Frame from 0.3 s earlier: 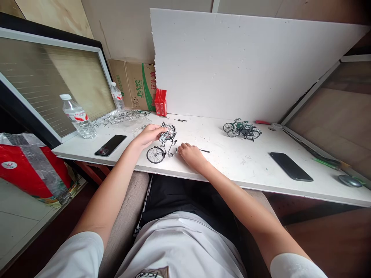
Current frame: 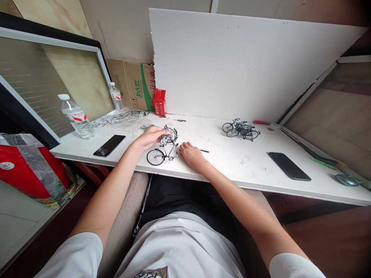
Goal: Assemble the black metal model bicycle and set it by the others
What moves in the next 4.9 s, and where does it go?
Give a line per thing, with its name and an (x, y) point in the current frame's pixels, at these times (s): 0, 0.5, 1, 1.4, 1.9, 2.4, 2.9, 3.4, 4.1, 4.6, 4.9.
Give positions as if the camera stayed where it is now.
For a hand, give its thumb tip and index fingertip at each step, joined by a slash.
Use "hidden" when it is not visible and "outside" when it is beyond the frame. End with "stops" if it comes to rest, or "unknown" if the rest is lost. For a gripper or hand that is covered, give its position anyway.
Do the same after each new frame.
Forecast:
black metal model bicycle: (164, 145) (158, 138) (167, 147) (177, 155) (177, 156) (178, 156) (178, 156) (179, 157) (181, 159) stops
left hand: (171, 132)/(169, 134) (161, 124)/(160, 125) (174, 133)/(171, 135) (185, 142)/(185, 142) (187, 142)/(185, 144) (186, 142)/(184, 144) (186, 143)/(185, 144) (187, 143)/(186, 145) (189, 148)/(184, 150) stops
right hand: (182, 151)/(181, 152) (197, 139)/(196, 142) (200, 129)/(199, 133) (189, 136)/(188, 140) (187, 138)/(185, 141) (186, 139)/(184, 142) (186, 139)/(184, 142) (186, 140)/(185, 143) (187, 143)/(186, 145) stops

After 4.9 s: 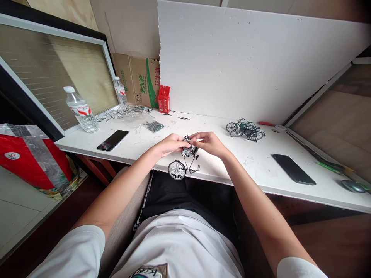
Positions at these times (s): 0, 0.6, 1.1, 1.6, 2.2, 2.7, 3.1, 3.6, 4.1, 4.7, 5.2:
left hand: (194, 147)/(189, 148) (194, 147)/(190, 148) (192, 146)/(191, 145) (191, 146)/(191, 145) (190, 146)/(190, 146) (188, 143)/(188, 144) (189, 138)/(189, 143) (189, 138)/(189, 142) (189, 138)/(189, 142) (191, 138)/(190, 143) (191, 141)/(190, 144)

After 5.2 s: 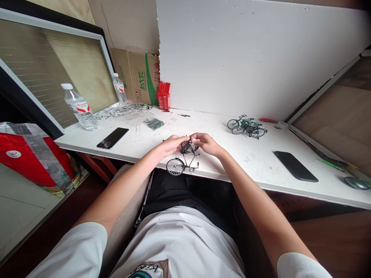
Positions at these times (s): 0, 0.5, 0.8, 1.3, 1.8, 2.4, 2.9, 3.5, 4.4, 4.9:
black metal model bicycle: (184, 156) (183, 156) (183, 156) (184, 156) (184, 156) (184, 155) (188, 154) (192, 152) (194, 149) (195, 149)
right hand: (191, 139)/(190, 143) (190, 140)/(189, 143) (190, 139)/(189, 143) (190, 140)/(189, 143) (191, 141)/(189, 143) (191, 140)/(189, 140) (187, 138)/(189, 140) (191, 137)/(191, 138) (193, 134)/(192, 134) (196, 131)/(196, 132)

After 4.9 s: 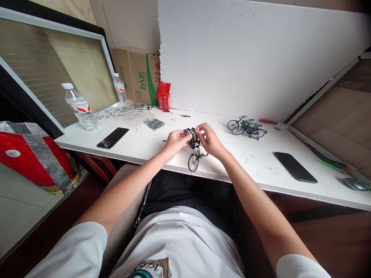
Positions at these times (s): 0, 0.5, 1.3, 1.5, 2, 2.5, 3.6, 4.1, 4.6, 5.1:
left hand: (195, 134)/(189, 136) (196, 136)/(191, 135) (190, 135)/(187, 134) (189, 135)/(187, 135) (189, 136)/(186, 134) (190, 135)/(187, 134) (198, 136)/(196, 134) (197, 137)/(196, 136) (198, 137)/(196, 140) (198, 138)/(195, 142)

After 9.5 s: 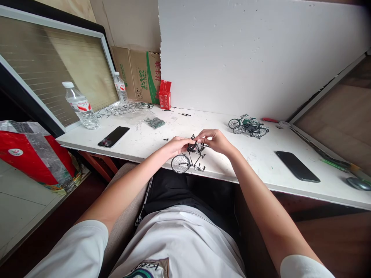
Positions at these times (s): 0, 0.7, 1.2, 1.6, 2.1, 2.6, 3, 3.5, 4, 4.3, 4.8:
black metal model bicycle: (189, 155) (187, 155) (183, 153) (179, 153) (181, 152) (186, 151) (185, 147) (186, 145) (183, 143) (181, 145) (178, 145)
left hand: (197, 143)/(195, 142) (194, 142)/(194, 142) (192, 142)/(190, 143) (190, 149)/(189, 141) (190, 143)/(184, 138) (188, 164)/(188, 151) (179, 153)/(185, 145) (177, 149)/(183, 143) (175, 144)/(180, 141) (171, 143)/(177, 141) (170, 140)/(172, 137)
right hand: (196, 140)/(194, 141) (195, 140)/(194, 141) (195, 141)/(191, 142) (192, 142)/(190, 144) (196, 140)/(194, 142) (197, 139)/(196, 142) (197, 143)/(196, 146) (197, 142)/(196, 143) (208, 141)/(202, 137) (201, 143)/(198, 144) (200, 144)/(197, 147)

